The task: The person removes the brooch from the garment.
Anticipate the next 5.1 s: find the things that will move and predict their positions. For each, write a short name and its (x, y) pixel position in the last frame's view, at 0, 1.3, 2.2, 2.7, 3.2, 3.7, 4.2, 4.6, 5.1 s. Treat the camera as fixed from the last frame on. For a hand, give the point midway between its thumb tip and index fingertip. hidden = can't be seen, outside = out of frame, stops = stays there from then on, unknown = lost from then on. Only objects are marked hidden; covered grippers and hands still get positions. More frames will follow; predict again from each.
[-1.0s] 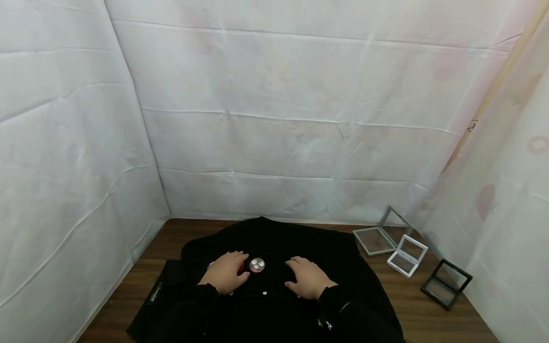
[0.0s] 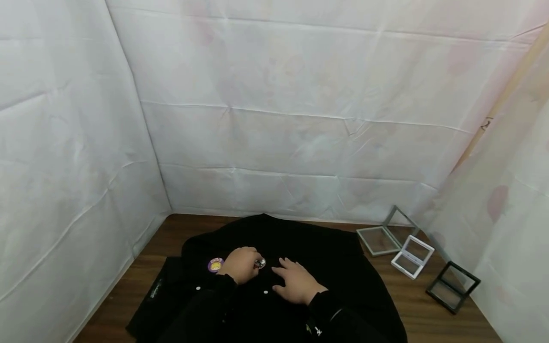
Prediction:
left hand: (258, 268) (255, 253) (255, 264) stops
right hand: (271, 282) (267, 278) (261, 273) (251, 269) (251, 271) stops

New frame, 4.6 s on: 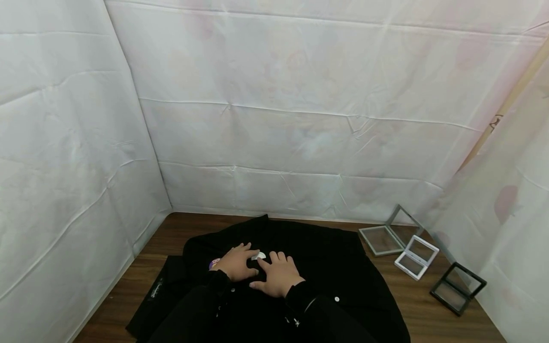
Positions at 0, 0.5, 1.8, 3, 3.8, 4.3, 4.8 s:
left hand: (257, 265) (257, 265) (251, 251) (251, 254) (243, 253) (249, 247) (254, 248)

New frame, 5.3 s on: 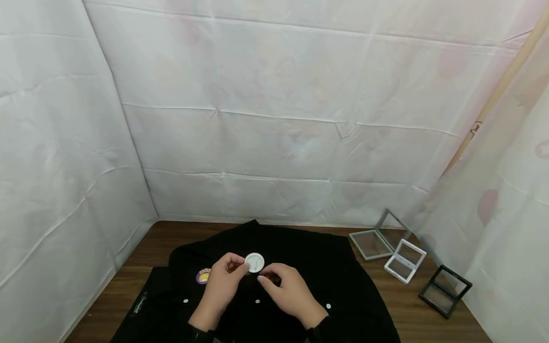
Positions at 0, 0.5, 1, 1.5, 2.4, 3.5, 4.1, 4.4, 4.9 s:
round white, green and red badge: (254, 262) (264, 273) (271, 277) (273, 281) (276, 287) (274, 284) (273, 283) (273, 283) (278, 287)
left hand: (246, 264) (255, 276) (262, 284) (263, 289) (267, 296) (264, 291) stops
right hand: (256, 280) (267, 279) (276, 279) (274, 286) (276, 292) (273, 288) (273, 286) (276, 282) (273, 287)

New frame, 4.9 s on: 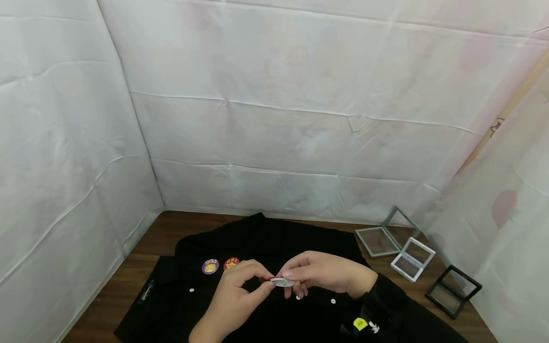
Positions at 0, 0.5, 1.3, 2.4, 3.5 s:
round white, green and red badge: (284, 282) (285, 288) (284, 284) (309, 278) (366, 231)
left hand: (273, 284) (276, 286) (257, 311) (251, 320) (252, 320)
right hand: (279, 282) (279, 290) (277, 285) (303, 285) (368, 235)

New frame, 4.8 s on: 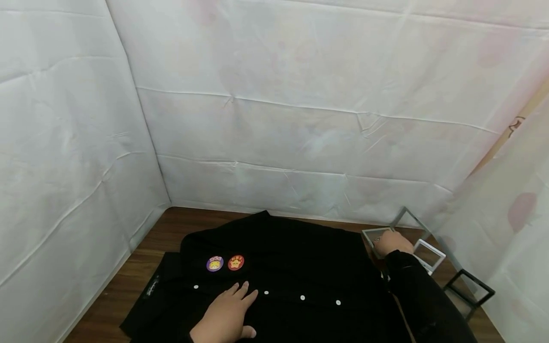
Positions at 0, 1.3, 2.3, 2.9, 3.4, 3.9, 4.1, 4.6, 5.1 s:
round red badge with yellow star: (236, 262) (236, 262) (236, 262) (236, 262) (236, 262) (238, 262) (240, 261) (236, 255) (236, 250)
right hand: (382, 250) (340, 247) (261, 281) (247, 283) (246, 285) (246, 284) (247, 284) (240, 273) (238, 266)

